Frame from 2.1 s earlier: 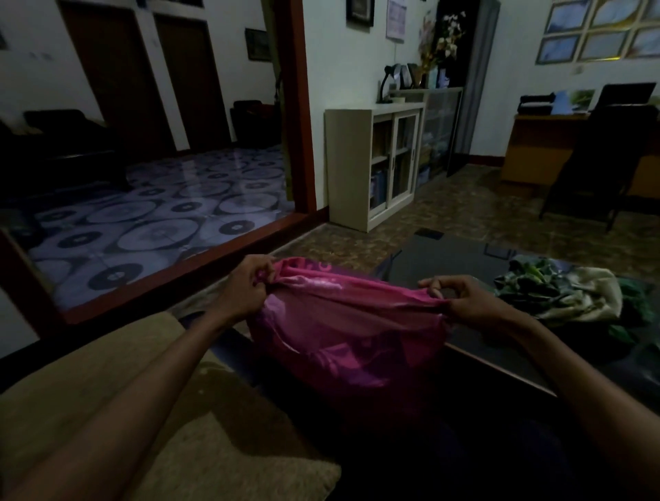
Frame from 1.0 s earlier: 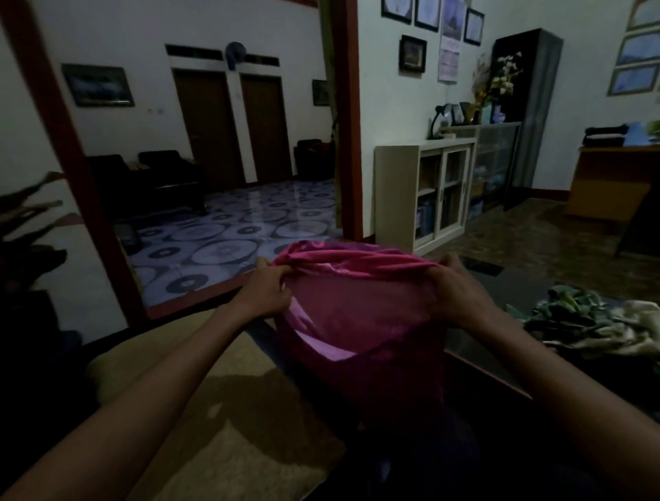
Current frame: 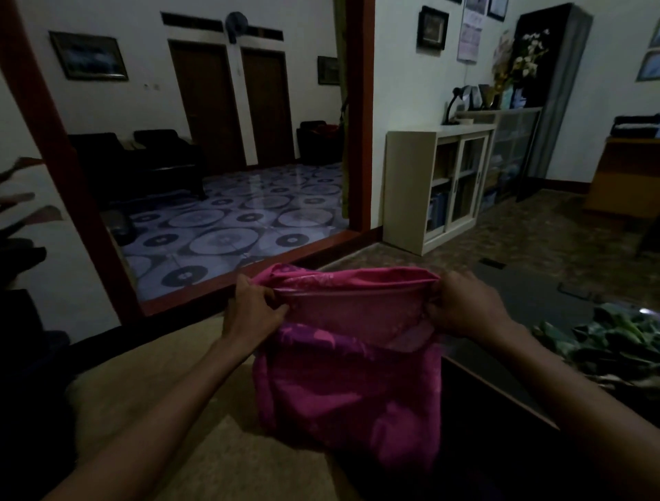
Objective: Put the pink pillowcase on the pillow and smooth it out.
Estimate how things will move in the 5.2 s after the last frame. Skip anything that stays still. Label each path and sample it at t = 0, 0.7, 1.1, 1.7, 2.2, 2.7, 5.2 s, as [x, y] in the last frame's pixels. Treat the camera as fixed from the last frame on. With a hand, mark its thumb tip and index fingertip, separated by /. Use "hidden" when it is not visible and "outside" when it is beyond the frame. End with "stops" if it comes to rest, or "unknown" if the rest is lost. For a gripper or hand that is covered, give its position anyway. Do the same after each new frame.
pink satin pillowcase: [351, 362] [373, 316] [377, 335] [312, 303] [213, 220] [173, 325] hidden
left hand: [288, 305]/[279, 305] [269, 272]/[277, 264] [287, 298]/[295, 281] [239, 258]/[228, 257] [124, 211]/[95, 192] [121, 379]/[87, 383] unknown
right hand: [426, 301]/[431, 303] [447, 260]/[454, 262] [456, 301]/[466, 293] [369, 255]/[371, 259] [273, 191]/[278, 195] [230, 346]/[233, 336] unknown

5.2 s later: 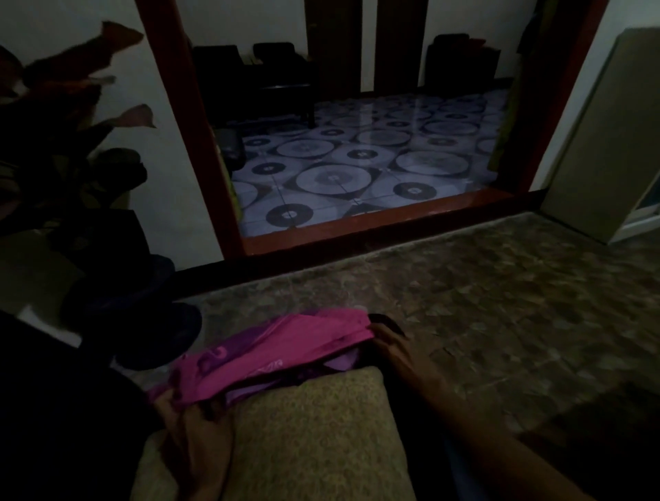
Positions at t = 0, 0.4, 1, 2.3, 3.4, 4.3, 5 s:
pink satin pillowcase: hidden hidden [276, 373] [376, 365] [317, 414] [315, 444] [282, 400]
tan patterned pillow: [299, 449] [299, 449] [299, 449] [299, 453] outside outside outside

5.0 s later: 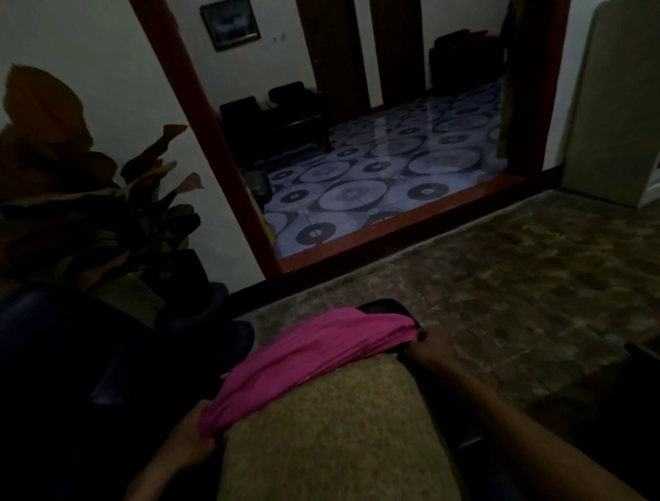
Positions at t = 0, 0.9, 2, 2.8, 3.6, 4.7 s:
pink satin pillowcase: [307, 356] [279, 362] [249, 359] [329, 343] [346, 349] [307, 386]
tan patterned pillow: [335, 439] [349, 435] outside outside outside outside
left hand: [220, 441]/[219, 423] [373, 318]/[383, 300] [331, 327]/[334, 302] [326, 345]/[334, 313] [332, 347]/[345, 326] [343, 429]/[315, 440]
right hand: [402, 343]/[408, 354] [364, 367]/[387, 362] [311, 457]/[306, 400] [338, 394]/[361, 377] [351, 404]/[374, 406] [378, 408]/[377, 386]

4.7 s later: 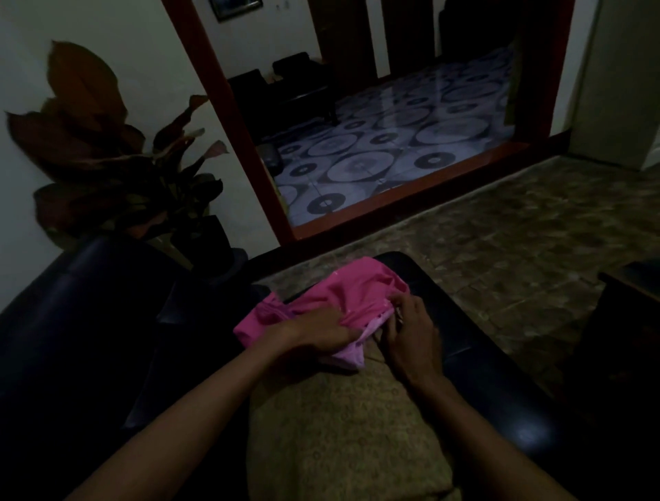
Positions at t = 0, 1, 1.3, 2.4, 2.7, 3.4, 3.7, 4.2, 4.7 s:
pink satin pillowcase: [332, 300] [340, 308] [338, 302] [324, 270] [326, 267] [327, 270] [334, 269] [349, 272] [338, 285]
tan patterned pillow: [340, 429] [336, 390] [337, 389] [334, 353] stops
left hand: [361, 328]/[339, 340] [382, 291]/[373, 268] [373, 276]/[368, 280] [326, 275]/[332, 267] [328, 269]/[328, 266] [327, 274]/[335, 267] [329, 268]/[332, 264] [339, 266]/[340, 263] [315, 284]/[331, 281]
right hand: [388, 314]/[388, 299] [355, 306]/[384, 309] [342, 314]/[349, 312] [380, 292]/[371, 292] [348, 289]/[350, 286] [356, 286]/[360, 277] [357, 286]/[357, 279] [369, 314]/[380, 295] [337, 311]/[357, 298]

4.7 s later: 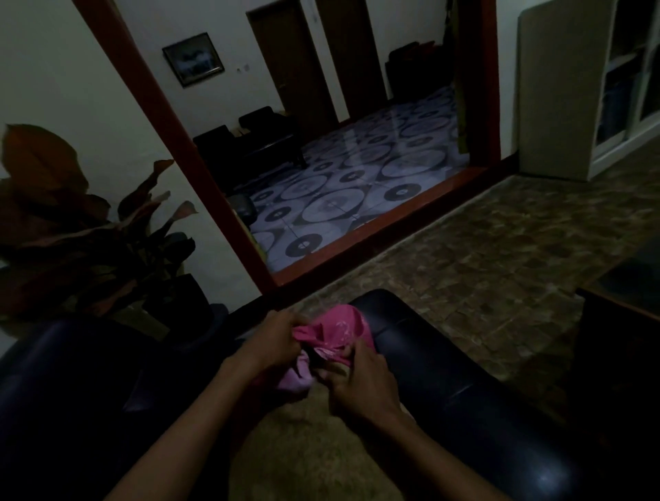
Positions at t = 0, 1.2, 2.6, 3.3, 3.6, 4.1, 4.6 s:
pink satin pillowcase: [322, 341] [311, 361] [317, 359] [306, 344] [340, 359] [375, 337] [373, 353]
tan patterned pillow: [315, 449] [315, 449] outside [290, 497] outside outside outside
left hand: [297, 344]/[314, 338] [309, 395]/[311, 384] [279, 399]/[262, 381] [297, 387]/[297, 359] [303, 370]/[302, 379] [331, 374]/[339, 335] [328, 318]/[312, 309]
right hand: [324, 371]/[345, 352] [358, 401]/[365, 380] [292, 405]/[308, 381] [304, 325]/[311, 317] [304, 340]/[305, 317] [342, 287]/[321, 279] [345, 317]/[330, 302]

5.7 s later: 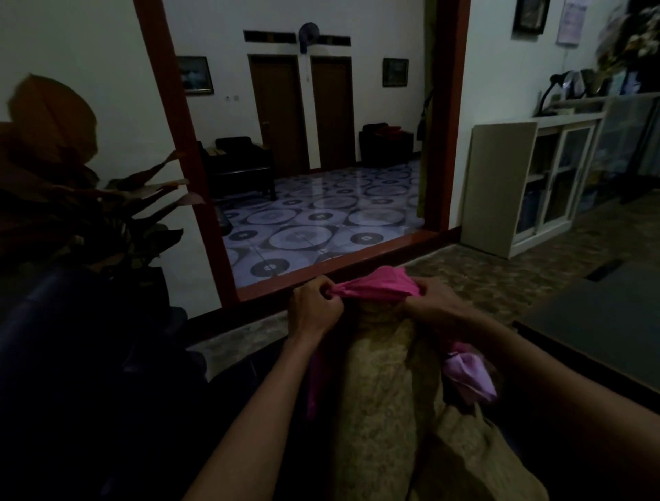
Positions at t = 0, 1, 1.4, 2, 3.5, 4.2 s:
pink satin pillowcase: [387, 289] [411, 278] [406, 279] [394, 291] [366, 325] [340, 314]
tan patterned pillow: [412, 418] [416, 419] [420, 417] [417, 429] [400, 446] [409, 458]
left hand: [327, 294]/[336, 293] [361, 270]/[363, 269] [357, 292]/[356, 293] [329, 343]/[337, 332] [299, 342]/[295, 347] [324, 356]/[315, 329]
right hand: [400, 308]/[397, 299] [423, 311]/[413, 306] [434, 304]/[415, 296] [422, 293]/[409, 269] [340, 281]/[347, 289] [306, 259]/[313, 263]

